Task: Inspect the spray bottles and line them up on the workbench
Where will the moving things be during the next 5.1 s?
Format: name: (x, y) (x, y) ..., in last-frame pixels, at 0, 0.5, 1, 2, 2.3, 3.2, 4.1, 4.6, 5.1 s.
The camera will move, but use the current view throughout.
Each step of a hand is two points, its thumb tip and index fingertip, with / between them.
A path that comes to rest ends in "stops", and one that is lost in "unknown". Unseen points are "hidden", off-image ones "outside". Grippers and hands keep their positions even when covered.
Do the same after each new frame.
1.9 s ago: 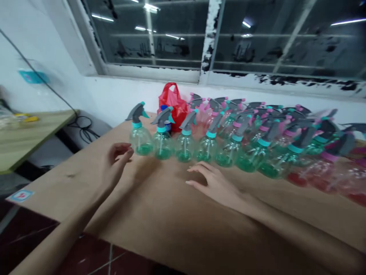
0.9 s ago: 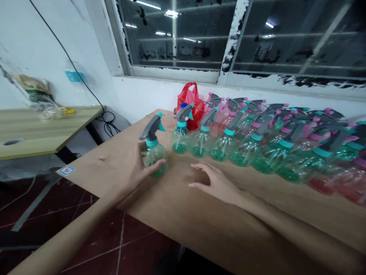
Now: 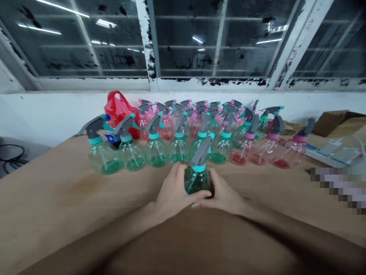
green spray bottle with grey trigger head: (197, 174) (195, 173) (194, 171) stops
left hand: (210, 193)/(193, 169) (201, 171)/(197, 155) (211, 160)/(209, 148) (202, 165)/(210, 149) (202, 165)/(209, 148) (201, 162)/(204, 167) (200, 164)/(206, 163) (199, 164)/(204, 166) (200, 166)/(208, 162)
right hand: (196, 204)/(198, 170) (194, 205)/(195, 163) (190, 207)/(192, 158) (203, 200)/(196, 173) (204, 201)/(197, 174) (205, 202)/(197, 175) (204, 199)/(197, 174) unknown

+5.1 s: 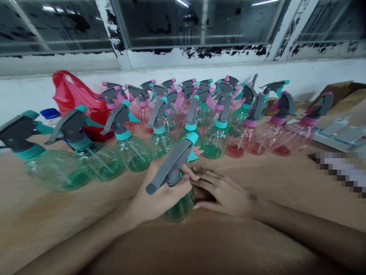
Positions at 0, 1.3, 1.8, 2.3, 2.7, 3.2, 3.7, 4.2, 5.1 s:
left hand: (187, 179)/(198, 173) (186, 175)/(191, 175) (187, 174)/(191, 176) (187, 173)/(190, 175) (186, 175)/(194, 167) (190, 176)/(196, 186) (191, 171)/(193, 176) (191, 172)/(193, 175) (190, 175)/(196, 164)
right hand: (196, 212)/(189, 180) (198, 192)/(194, 175) (198, 192)/(194, 175) (199, 192)/(194, 176) (198, 192)/(194, 175) (198, 192)/(193, 172) (199, 192)/(194, 176) stops

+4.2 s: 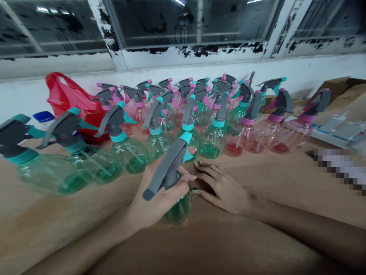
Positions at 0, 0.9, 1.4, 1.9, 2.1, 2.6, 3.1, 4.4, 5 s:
left hand: (188, 173)/(190, 177) (187, 177)/(193, 165) (187, 178)/(192, 188) (186, 177)/(193, 167) (186, 177)/(194, 172) (186, 177)/(193, 178) (187, 178)/(196, 163) (185, 176)/(190, 178) (188, 172)/(189, 180)

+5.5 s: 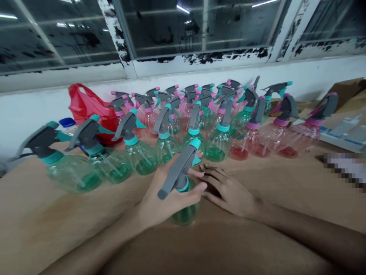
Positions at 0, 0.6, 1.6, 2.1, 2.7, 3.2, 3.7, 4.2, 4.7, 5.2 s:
green spray bottle with grey trigger head: (164, 202) (141, 218) hidden hidden (27, 188) (26, 179) stops
green spray bottle with grey trigger head: (66, 167) (66, 167) (67, 178) (74, 176) (73, 176) (51, 224) (122, 234) (188, 196) (179, 187) (179, 185)
right hand: (203, 193)/(198, 177) (200, 197)/(197, 179) (49, 191)/(70, 166) (48, 185)/(73, 161) (48, 189)/(76, 165) (8, 264)/(64, 204) outside/(125, 203) (194, 231)/(194, 183) (203, 204)/(196, 178) (204, 200)/(195, 178)

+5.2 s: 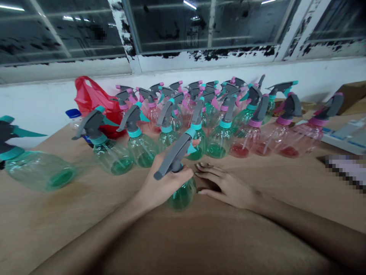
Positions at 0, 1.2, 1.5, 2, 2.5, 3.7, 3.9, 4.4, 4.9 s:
left hand: (188, 168)/(197, 143) (190, 170)/(202, 144) (186, 169)/(198, 161) (188, 169)/(198, 149) (187, 169)/(194, 159) (187, 169)/(197, 158) (187, 169)/(198, 161) (190, 168)/(200, 146) (188, 170)/(200, 143)

